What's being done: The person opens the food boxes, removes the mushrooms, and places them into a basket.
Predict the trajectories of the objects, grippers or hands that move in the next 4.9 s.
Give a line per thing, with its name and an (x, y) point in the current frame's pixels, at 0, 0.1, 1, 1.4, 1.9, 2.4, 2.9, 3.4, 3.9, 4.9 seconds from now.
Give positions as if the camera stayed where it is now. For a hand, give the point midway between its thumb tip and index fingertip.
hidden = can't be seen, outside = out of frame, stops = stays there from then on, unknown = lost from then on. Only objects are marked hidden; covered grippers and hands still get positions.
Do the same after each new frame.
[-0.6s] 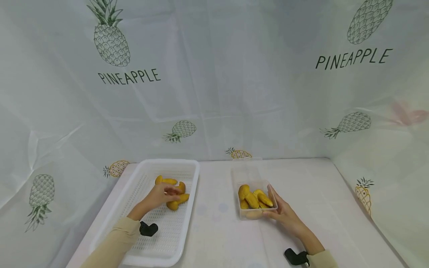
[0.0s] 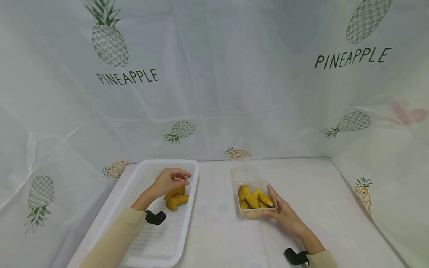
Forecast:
yellow mushroom: (248, 196) (248, 196) (248, 196) (248, 196) (250, 199) (250, 199) (251, 199) (253, 197) (250, 189) (198, 175)
left hand: (189, 182) (195, 180) (248, 189) (256, 198) (257, 205) (257, 210) (257, 208) (259, 204) (256, 195) (202, 177)

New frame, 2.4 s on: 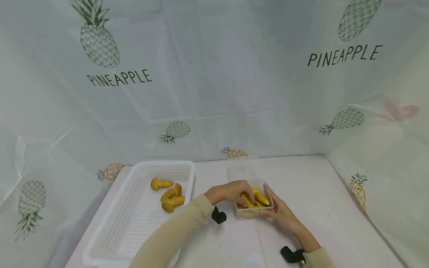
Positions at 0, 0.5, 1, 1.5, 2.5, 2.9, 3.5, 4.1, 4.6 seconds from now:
yellow mushroom: (246, 199) (247, 199) (249, 196) (246, 189) (193, 176) (173, 178) (159, 185) (156, 192) (155, 196)
left hand: (253, 209) (253, 207) (255, 203) (252, 195) (197, 178) (176, 180) (161, 187) (158, 194) (163, 181)

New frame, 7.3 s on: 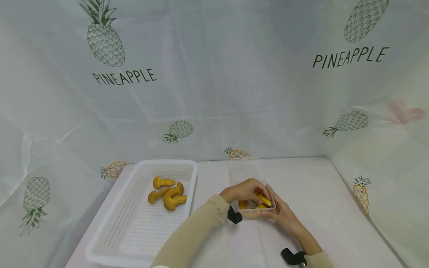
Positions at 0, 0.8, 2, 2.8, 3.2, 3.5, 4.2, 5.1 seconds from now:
yellow mushroom: (263, 199) (263, 197) (224, 178) (177, 184) (176, 197) (173, 205) (173, 212) (172, 211)
left hand: (268, 205) (270, 202) (232, 177) (182, 183) (179, 198) (179, 206) (179, 211) (187, 187)

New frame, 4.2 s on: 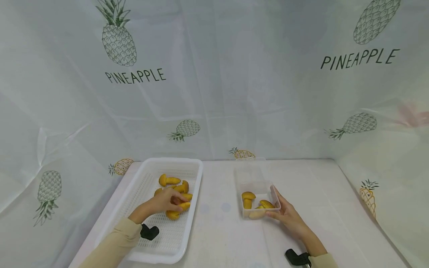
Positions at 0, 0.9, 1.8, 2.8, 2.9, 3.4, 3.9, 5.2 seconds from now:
yellow mushroom: (261, 208) (261, 208) (261, 208) (261, 208) (261, 208) (262, 208) (262, 207) (262, 198)
left hand: (184, 209) (193, 186) (248, 186) (272, 200) (272, 201) (272, 207) (272, 209) (272, 197)

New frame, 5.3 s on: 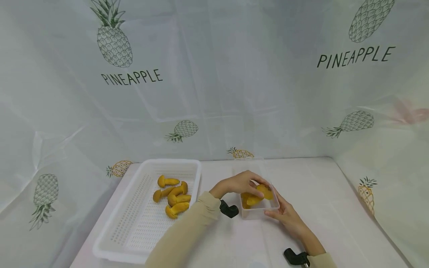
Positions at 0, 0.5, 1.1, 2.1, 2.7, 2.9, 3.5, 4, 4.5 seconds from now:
yellow mushroom: (259, 195) (239, 181) (199, 178) (158, 201) (153, 210) stops
left hand: (269, 193) (246, 179) (204, 174) (162, 197) (157, 207) (157, 208) (155, 199) (182, 184) (217, 177)

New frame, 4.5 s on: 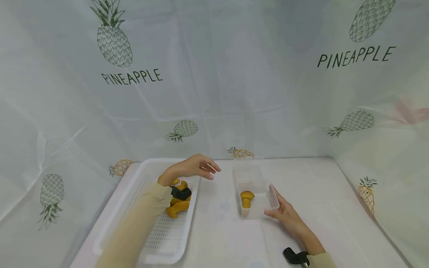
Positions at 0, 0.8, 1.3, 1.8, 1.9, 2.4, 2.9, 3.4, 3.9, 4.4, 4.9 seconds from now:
yellow mushroom: (247, 198) (247, 198) (248, 200) (250, 201) (249, 202) (249, 203) (250, 203) (251, 203) (252, 203) (256, 202) (266, 201)
left hand: (216, 177) (254, 194) (255, 206) (254, 212) (254, 212) (250, 212) (251, 213) (252, 213) (252, 212) (260, 209) (269, 206)

